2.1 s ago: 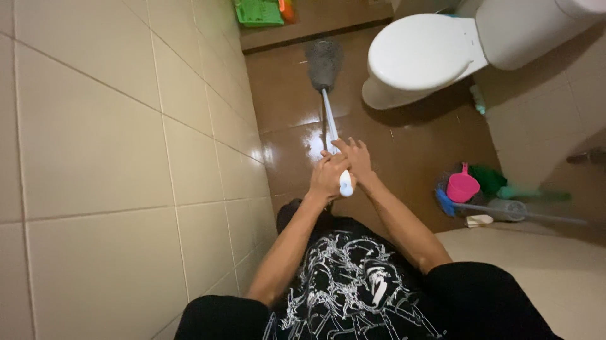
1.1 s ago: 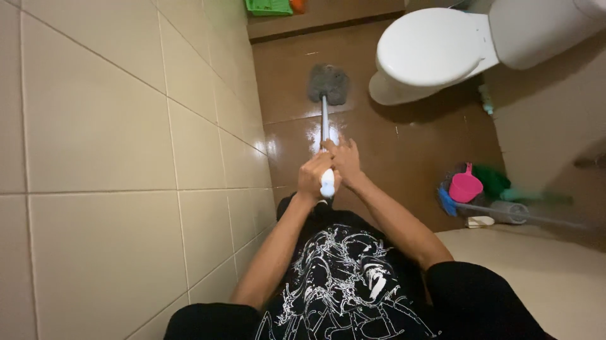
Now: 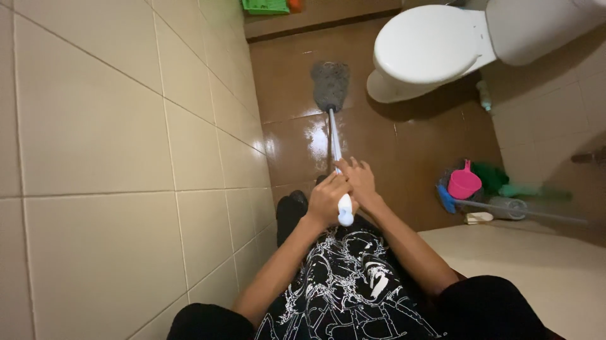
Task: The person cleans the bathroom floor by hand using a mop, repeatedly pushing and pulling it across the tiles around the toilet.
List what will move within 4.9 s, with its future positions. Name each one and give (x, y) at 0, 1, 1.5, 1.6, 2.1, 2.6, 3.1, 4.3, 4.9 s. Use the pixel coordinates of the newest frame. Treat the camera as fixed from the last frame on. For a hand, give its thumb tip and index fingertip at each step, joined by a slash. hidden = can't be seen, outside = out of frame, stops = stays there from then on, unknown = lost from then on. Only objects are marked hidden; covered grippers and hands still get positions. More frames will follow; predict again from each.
mop with grey head and white handle: (334, 132) (339, 120) (336, 138) (335, 136) (337, 120) (336, 128) (343, 137) (337, 84) (337, 58)
left hand: (354, 200)/(348, 193) (360, 185)/(355, 178) (351, 188)/(346, 186) (349, 187)/(346, 185) (355, 167)/(350, 164) (355, 181)/(350, 178) (367, 194)/(363, 195) (357, 122)/(350, 119) (349, 110)/(345, 108)
right hand: (337, 178)/(334, 162) (338, 163)/(339, 151) (336, 177)/(330, 166) (334, 177)/(329, 165) (334, 155)/(334, 146) (326, 159)/(334, 153) (335, 158)/(339, 159) (333, 104)/(333, 107) (324, 95)/(334, 87)

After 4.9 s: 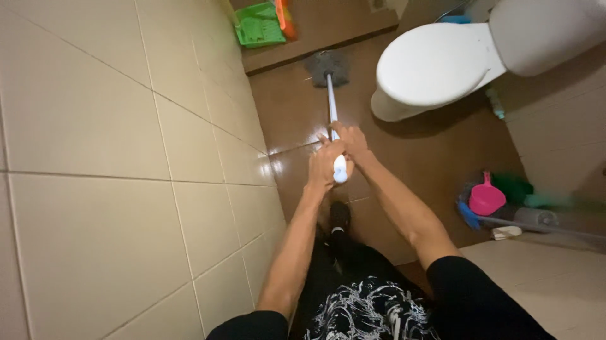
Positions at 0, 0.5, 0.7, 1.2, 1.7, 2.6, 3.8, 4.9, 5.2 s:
mop with grey head and white handle: (332, 102) (333, 165) (332, 188) (330, 180) (330, 136) (340, 181) (342, 129) (338, 176) (341, 156)
left hand: (348, 157)/(345, 155) (359, 230)/(352, 225) (362, 255)/(351, 252) (341, 241)/(338, 241) (351, 198)/(347, 190) (365, 257)/(357, 250) (363, 195)/(359, 188) (362, 242)/(368, 225) (362, 223)/(365, 214)
right hand: (323, 138)/(332, 127) (324, 196)/(334, 187) (330, 216)/(335, 210) (326, 211)/(327, 200) (329, 172)/(331, 156) (336, 219)/(340, 207) (341, 167)/(344, 150) (342, 218)/(339, 209) (343, 199)/(338, 192)

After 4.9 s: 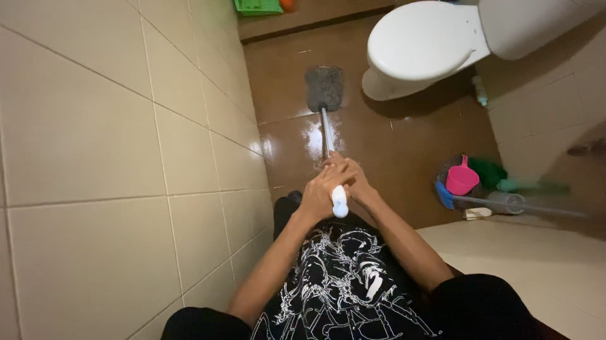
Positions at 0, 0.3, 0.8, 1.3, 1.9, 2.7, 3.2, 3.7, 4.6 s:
mop with grey head and white handle: (327, 128) (330, 111) (325, 77) (320, 117) (323, 126) (324, 125) (330, 89) (308, 115) (318, 109)
left hand: (347, 186)/(353, 170) (347, 172)/(350, 164) (338, 142)/(338, 133) (344, 173)/(337, 172) (344, 178)/(342, 174) (341, 172)/(339, 168) (342, 150)/(342, 140) (339, 176)/(335, 173) (338, 169)/(335, 163)
right hand: (328, 173)/(327, 166) (330, 157)/(326, 151) (322, 126)/(326, 115) (323, 156)/(325, 153) (324, 162)/(324, 158) (325, 165)/(322, 160) (326, 132)/(327, 116) (316, 160)/(316, 152) (320, 149)/(322, 146)

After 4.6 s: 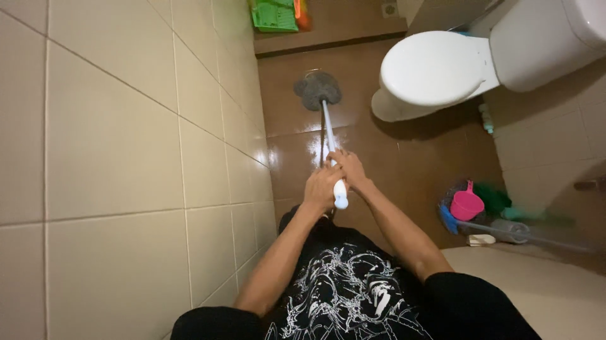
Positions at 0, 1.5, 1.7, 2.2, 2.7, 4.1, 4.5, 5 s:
mop with grey head and white handle: (329, 125) (317, 109) (317, 100) (325, 132) (326, 142) (324, 86) (329, 127) (328, 141)
left hand: (345, 185)/(343, 178) (336, 160)/(334, 155) (333, 151)/(331, 146) (346, 200)/(340, 194) (346, 206)/(345, 194) (336, 128)/(336, 123) (340, 185)/(341, 177) (345, 191)/(340, 188)
right hand: (328, 164)/(329, 160) (321, 152)/(320, 144) (319, 139)/(319, 132) (320, 169)/(324, 169) (324, 176)/(325, 177) (323, 121)/(322, 114) (326, 164)/(327, 161) (326, 176)/(327, 173)

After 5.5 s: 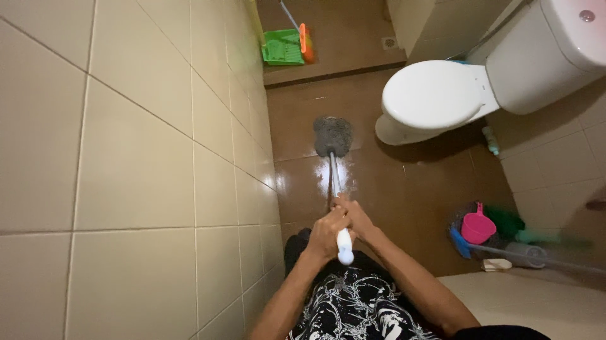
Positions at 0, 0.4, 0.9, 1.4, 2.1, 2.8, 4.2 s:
mop with grey head and white handle: (335, 175) (337, 154) (334, 156) (339, 173) (337, 153) (333, 170) (336, 170)
left hand: (353, 230)/(347, 224) (354, 210)/(350, 201) (349, 209)/(345, 204) (351, 225)/(347, 220) (355, 210)/(349, 204) (352, 230)/(347, 224) (351, 224)/(349, 221)
right hand: (336, 208)/(333, 208) (338, 184)/(335, 185) (332, 193)/(333, 188) (336, 205)/(333, 199) (335, 189)/(337, 187) (335, 207)/(333, 201) (332, 204)/(335, 203)

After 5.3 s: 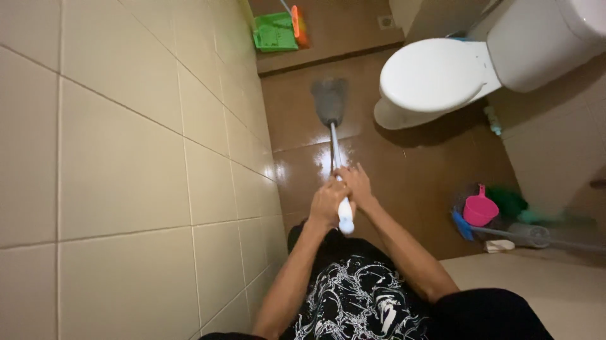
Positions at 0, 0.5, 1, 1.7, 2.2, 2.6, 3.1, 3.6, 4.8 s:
mop with grey head and white handle: (336, 146) (339, 158) (336, 147) (330, 109) (329, 92) (332, 118) (335, 160) (337, 151) (338, 168)
left hand: (352, 202)/(348, 196) (357, 215)/(355, 209) (353, 202)/(350, 197) (346, 148)/(341, 145) (345, 131)/(341, 127) (352, 162)/(346, 156) (354, 216)/(348, 211) (354, 207)/(353, 200) (356, 220)/(353, 216)
right hand: (332, 179)/(335, 175) (332, 183)/(335, 180) (334, 183)/(332, 179) (328, 142)/(327, 139) (325, 125)/(329, 115) (334, 155)/(333, 142) (333, 197)/(334, 189) (335, 190)/(337, 180) (332, 203)/(336, 198)

